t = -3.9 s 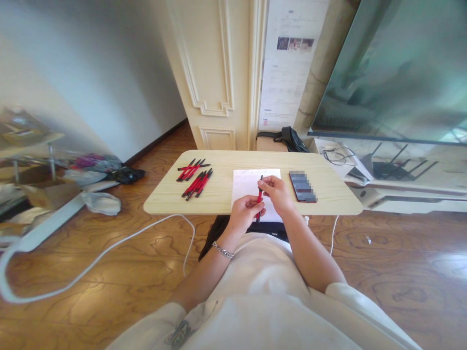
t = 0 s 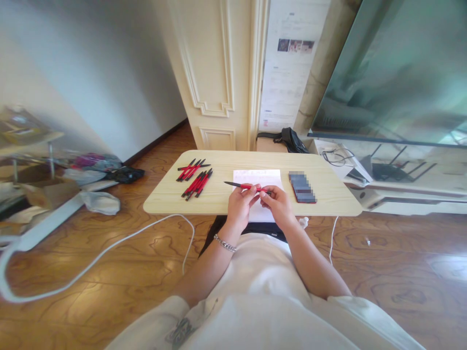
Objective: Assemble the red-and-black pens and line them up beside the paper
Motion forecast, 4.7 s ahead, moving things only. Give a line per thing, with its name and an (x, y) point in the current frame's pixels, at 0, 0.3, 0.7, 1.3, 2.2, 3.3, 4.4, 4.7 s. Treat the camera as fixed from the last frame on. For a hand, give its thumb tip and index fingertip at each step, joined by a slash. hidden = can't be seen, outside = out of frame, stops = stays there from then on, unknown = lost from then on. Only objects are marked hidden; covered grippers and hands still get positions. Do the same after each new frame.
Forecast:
red-and-black pen: (246, 187) (268, 187) (284, 192) (288, 186) (263, 179) (259, 182) (281, 175) (284, 179)
white sheet of paper: (257, 195) (257, 195) (257, 195) (257, 195) (267, 197) (267, 198) (257, 197) (259, 197)
left hand: (256, 189)/(254, 188) (267, 200)/(262, 188) (257, 198)/(253, 191) (246, 196)/(249, 190) (250, 200)/(254, 197) (251, 200)/(253, 195) (241, 198)/(245, 195) (241, 198)/(245, 196)
right hand: (263, 193)/(263, 191) (287, 175)/(284, 177) (298, 173)/(294, 177) (305, 167)/(295, 170) (253, 178)/(254, 180) (251, 184)/(250, 186) (283, 164)/(279, 167) (301, 164)/(288, 179)

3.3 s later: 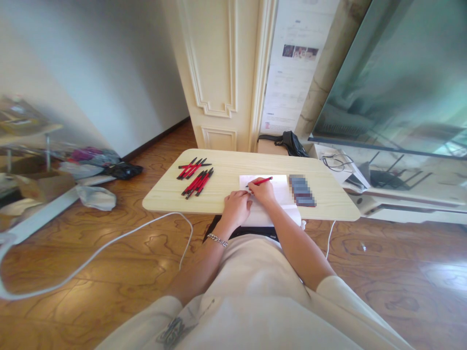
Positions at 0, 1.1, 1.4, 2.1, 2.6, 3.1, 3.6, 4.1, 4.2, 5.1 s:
red-and-black pen: (260, 183) (283, 177) (285, 181) (279, 177) (266, 190) (287, 163) (288, 165) stops
left hand: (251, 201)/(254, 196) (241, 199)/(245, 195) (242, 198)/(245, 197) (268, 198)/(269, 193) (263, 183)/(263, 189) (268, 187)/(267, 187) (266, 191)/(265, 191) (266, 192)/(265, 192) (266, 192)/(265, 192) (261, 191)/(260, 192)
right hand: (252, 185)/(251, 187) (285, 166)/(280, 169) (303, 167)/(289, 181) (289, 168)/(289, 169) (275, 195)/(271, 193) (286, 169)/(286, 170) unknown

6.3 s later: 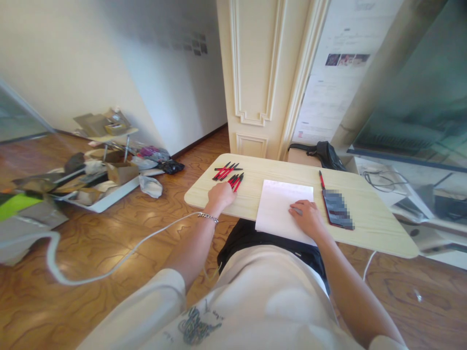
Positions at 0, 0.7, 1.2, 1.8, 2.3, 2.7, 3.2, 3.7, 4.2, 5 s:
red pen barrel with black clicker: hidden (285, 206) (286, 209) (286, 214) (286, 214) (293, 217) (291, 221) (290, 224) stops
left hand: (237, 194)/(231, 193) (284, 214)/(278, 220) (289, 220)/(280, 225) (281, 211)/(274, 217) (281, 210)/(275, 215) (282, 209)/(278, 213) (296, 205)/(296, 212) (299, 209)/(294, 215) stops
right hand: (292, 210)/(290, 207) (291, 209)/(290, 206) (291, 208)/(290, 205) (297, 203)/(293, 204) (286, 196)/(292, 199) (285, 195)/(291, 198) (294, 192)/(287, 197) (292, 189)/(288, 197) (294, 192)/(291, 198) (295, 193)/(291, 196)

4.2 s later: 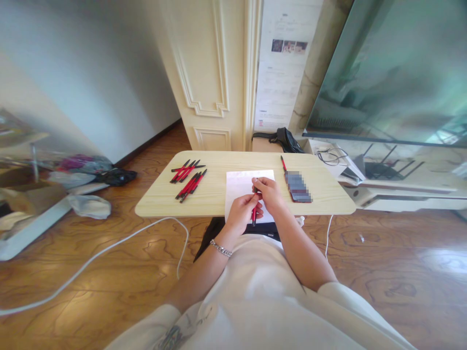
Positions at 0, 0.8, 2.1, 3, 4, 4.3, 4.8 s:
red pen barrel with black clicker: (255, 213) (254, 213) (254, 213) (243, 215) stops
black pen grip section: (256, 188) (256, 188) (255, 186) (247, 186) stops
left hand: (261, 196)/(262, 201) (261, 196)/(261, 201) (260, 199)/(259, 198) (248, 200)/(247, 197) stops
right hand: (255, 180)/(254, 186) (256, 181)/(254, 184) (255, 184)/(255, 184) (246, 180)/(247, 180) (249, 184)/(249, 191) (254, 176)/(255, 183) (255, 186)/(257, 186)

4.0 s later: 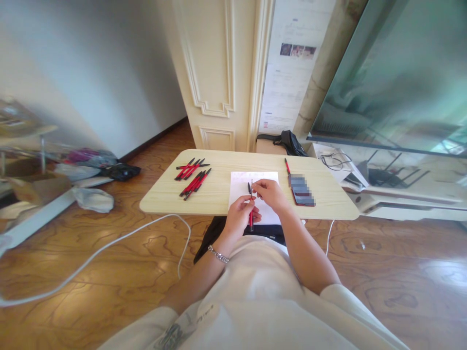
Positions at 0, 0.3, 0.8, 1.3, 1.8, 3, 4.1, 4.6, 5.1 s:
red pen barrel with black clicker: (251, 216) (251, 216) (249, 215) (251, 215) (252, 218) (263, 208) (265, 218) (262, 212) (264, 209)
thin pen refill: (252, 189) (252, 191) (250, 190) (251, 190) (264, 179) (262, 188) stops
left hand: (257, 201)/(255, 199) (256, 201)/(255, 200) (255, 200)/(253, 199) (256, 200)/(254, 198) (259, 203)/(258, 200) (266, 197)/(270, 206) (268, 201)/(264, 208) (264, 197)/(260, 203) (264, 196)/(263, 198)
right hand: (253, 186)/(253, 192) (259, 177)/(258, 184) (258, 187)/(260, 188) (257, 183)/(256, 190) (262, 178)/(262, 182) (264, 195)/(259, 198) (265, 185)/(265, 184) (268, 182)/(267, 184) (263, 204)/(264, 203)

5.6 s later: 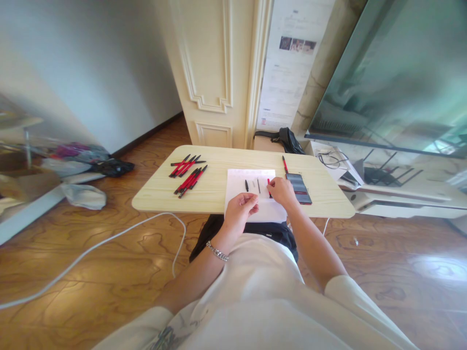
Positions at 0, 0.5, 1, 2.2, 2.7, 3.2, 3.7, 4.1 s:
red pen barrel with black clicker: (269, 188) (270, 188) (270, 188) (253, 197) (247, 196) stops
left hand: (260, 197)/(257, 198) (254, 196)/(252, 198) (242, 196)/(241, 202) (254, 187)/(257, 184) (251, 187)/(253, 188) (255, 192)/(257, 191) (257, 194)/(260, 193) (256, 194)/(259, 194)
right hand: (270, 185)/(270, 187) (273, 184)/(272, 187) (278, 188)/(276, 197) (255, 189)/(253, 196) (265, 183)/(263, 184) (260, 178)/(256, 177) (256, 183)/(253, 181) (256, 185)/(252, 185)

